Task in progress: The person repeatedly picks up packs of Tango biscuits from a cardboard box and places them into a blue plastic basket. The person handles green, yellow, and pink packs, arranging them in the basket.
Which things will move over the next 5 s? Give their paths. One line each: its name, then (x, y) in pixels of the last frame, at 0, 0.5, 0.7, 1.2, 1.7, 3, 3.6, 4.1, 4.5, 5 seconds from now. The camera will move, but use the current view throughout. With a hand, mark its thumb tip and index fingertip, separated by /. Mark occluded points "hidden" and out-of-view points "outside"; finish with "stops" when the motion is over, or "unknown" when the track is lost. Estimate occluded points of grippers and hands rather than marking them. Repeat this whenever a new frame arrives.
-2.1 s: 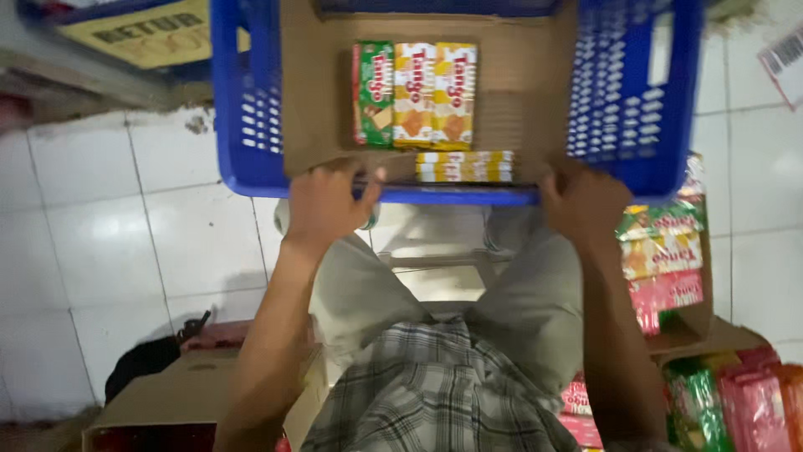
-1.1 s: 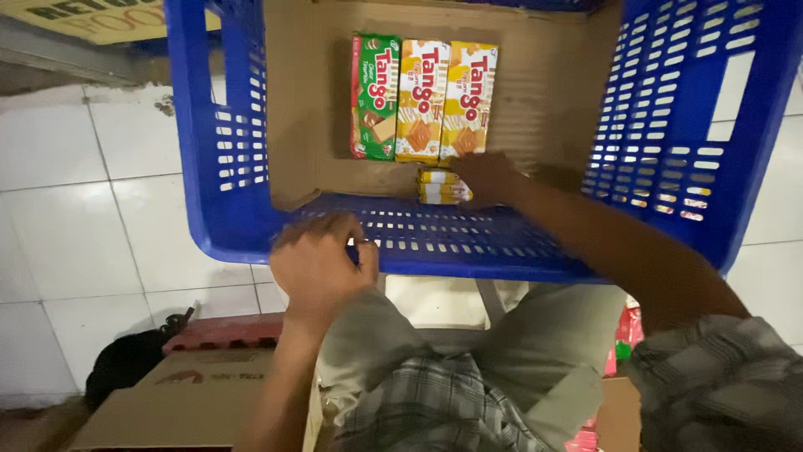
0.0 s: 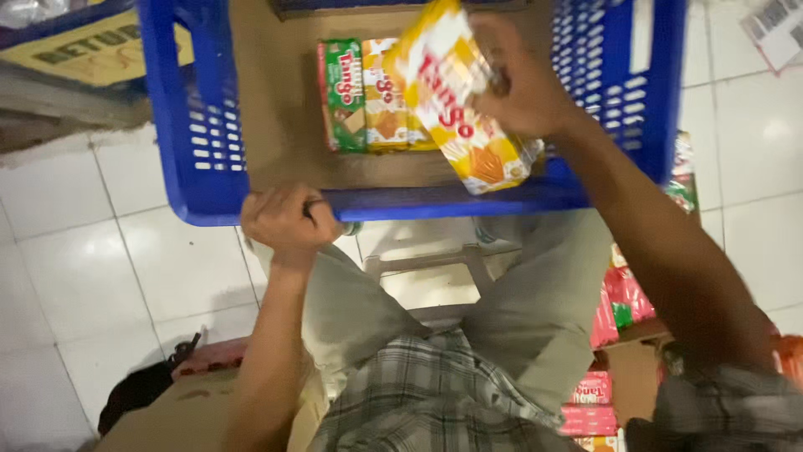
yellow Tango wafer pack stack: (462, 100) (648, 212) (695, 273) (676, 343) (675, 320) (671, 315) stops
yellow Tango wafer pack stack: (424, 119) (424, 119) (424, 119) (424, 119) (424, 119) (424, 119) (424, 119) (436, 104) (436, 114) (492, 65)
blue plastic basket: (408, 82) (473, 85) (572, 154) (619, 184) (617, 195) (507, 161) (426, 112) (406, 97) (410, 105) (414, 97)
left hand: (306, 215)/(313, 218) (382, 202)/(393, 192) (544, 237)/(556, 207) (616, 243)/(642, 200) (607, 239)/(629, 201) (589, 242)/(587, 202) (431, 209)/(399, 214) (422, 212)/(395, 212) (419, 216)/(391, 220) (415, 207)/(393, 214)
right hand: (476, 112)/(471, 32) (760, 241)/(741, 198) (763, 329)/(747, 293) (722, 366)/(702, 359) (717, 339)/(702, 336) (626, 285)/(632, 266) (500, 91)/(505, 71) (424, 92)/(457, 64) (424, 116)/(461, 81) (482, 47)/(476, 51)

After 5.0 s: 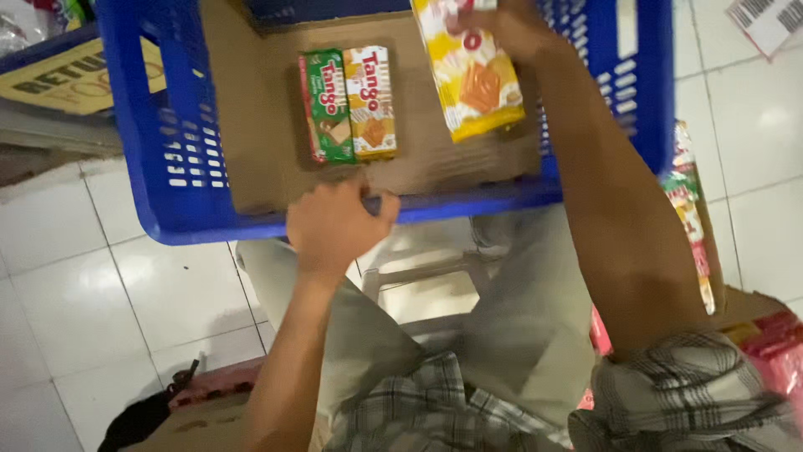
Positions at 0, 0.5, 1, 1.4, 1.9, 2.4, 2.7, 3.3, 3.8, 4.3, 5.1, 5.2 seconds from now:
yellow Tango wafer pack stack: (467, 56) (657, 201) (688, 335) (678, 265) (643, 209) (640, 199) (686, 236) stops
green Tango wafer pack stack: (326, 105) (326, 105) (326, 105) (326, 105) (326, 105) (326, 105) (326, 105) (326, 105) (335, 118) (335, 117) (725, 194) (791, 233)
blue plastic basket: (383, 88) (344, 58) (411, 73) (387, 89) (371, 92) (369, 99) (359, 114) (421, 115) (412, 132) (407, 123) (389, 101) (389, 101)
left hand: (390, 205)/(368, 214) (386, 185)/(368, 187) (565, 243)/(549, 201) (592, 237)/(575, 203) (579, 236)/(567, 202) (586, 233)/(572, 203) (575, 230)/(545, 209) (365, 135)/(352, 134) (352, 121)/(348, 129) (355, 114)/(341, 122) (780, 176)/(762, 88) outside
right hand: (450, 34)/(448, 41) (739, 177)/(736, 167) (753, 356)/(724, 339) (714, 263)/(712, 250) (638, 217)/(662, 177) (607, 227)/(672, 175) (712, 183)/(731, 164) (616, 183)/(632, 220) (615, 199)/(623, 229) (616, 186)/(637, 225) (673, 282)/(693, 270) (680, 316)/(697, 307)

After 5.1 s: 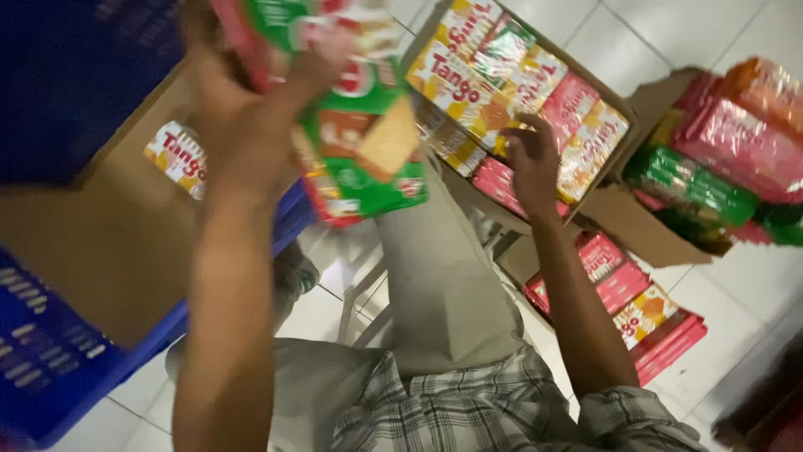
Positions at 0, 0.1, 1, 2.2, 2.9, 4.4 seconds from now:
green Tango wafer pack stack: (345, 100) (439, 84) (516, 51) (494, 66) (503, 58) hidden
yellow Tango wafer pack stack: (182, 159) (182, 159) (182, 159) (182, 159) (182, 159) (198, 180)
left hand: (335, 61)/outside (460, 57)/outside (525, 25)/(444, 26) (496, 72)/(453, 23) (516, 53)/(484, 3) (223, 175)/(188, 188)
right hand: (511, 147)/(516, 124) (560, 161)/(567, 142) (589, 179)/(610, 167) (590, 180)/(610, 168) (586, 179)/(606, 167) (566, 169)/(602, 156)

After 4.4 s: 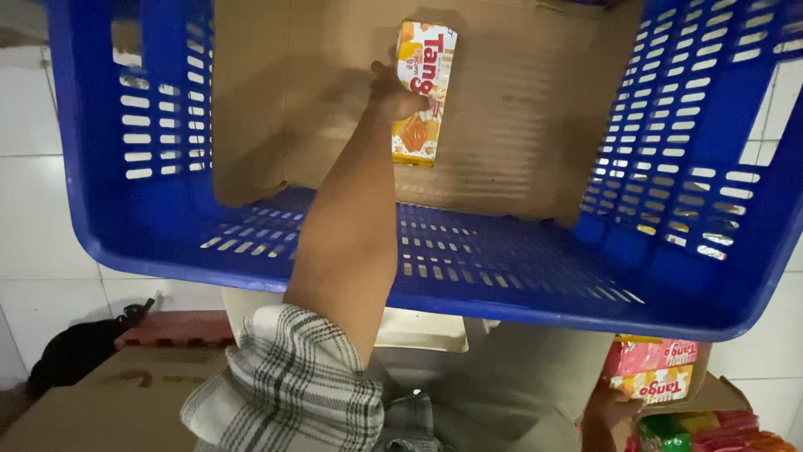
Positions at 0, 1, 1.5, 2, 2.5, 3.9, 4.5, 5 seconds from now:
yellow Tango wafer pack stack: (422, 93) (657, 308) outside (713, 417) (766, 433) (766, 433) (764, 426) (769, 412)
right hand: (622, 379)/(652, 399) (626, 394)/(648, 402) (635, 406)/(653, 414) (631, 411)/(651, 416) (650, 407)/(667, 413) (700, 417)/(667, 397) (679, 401)/(689, 392) (718, 422)/(731, 411)

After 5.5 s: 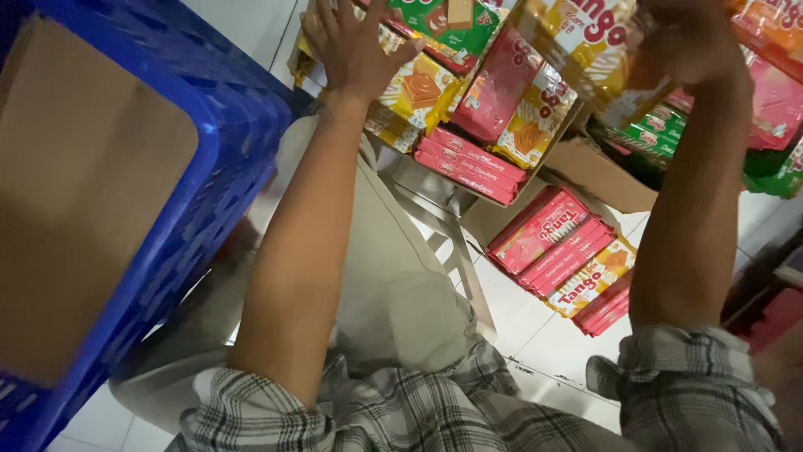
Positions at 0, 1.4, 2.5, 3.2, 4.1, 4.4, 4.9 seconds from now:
yellow Tango wafer pack stack: (391, 75) (409, 79) (413, 76) (420, 83) (410, 70) stops
green Tango wafer pack stack: (439, 18) (439, 18) (449, 15) (455, 17) stops
yellow Tango wafer pack stack: (595, 48) (525, 104) (527, 100) (528, 94) stops
left hand: (429, 44)/outside (455, 59)/outside (451, 69)/outside (436, 36)/outside (448, 55)/outside (415, 139)/(463, 63) (406, 107)/(470, 67)
right hand: (621, 59)/(622, 26) (484, 73)/outside (472, 59)/outside (510, 93)/(568, 70) (532, 137)/(575, 114) (516, 193)/(544, 176) (489, 201)/(516, 185)

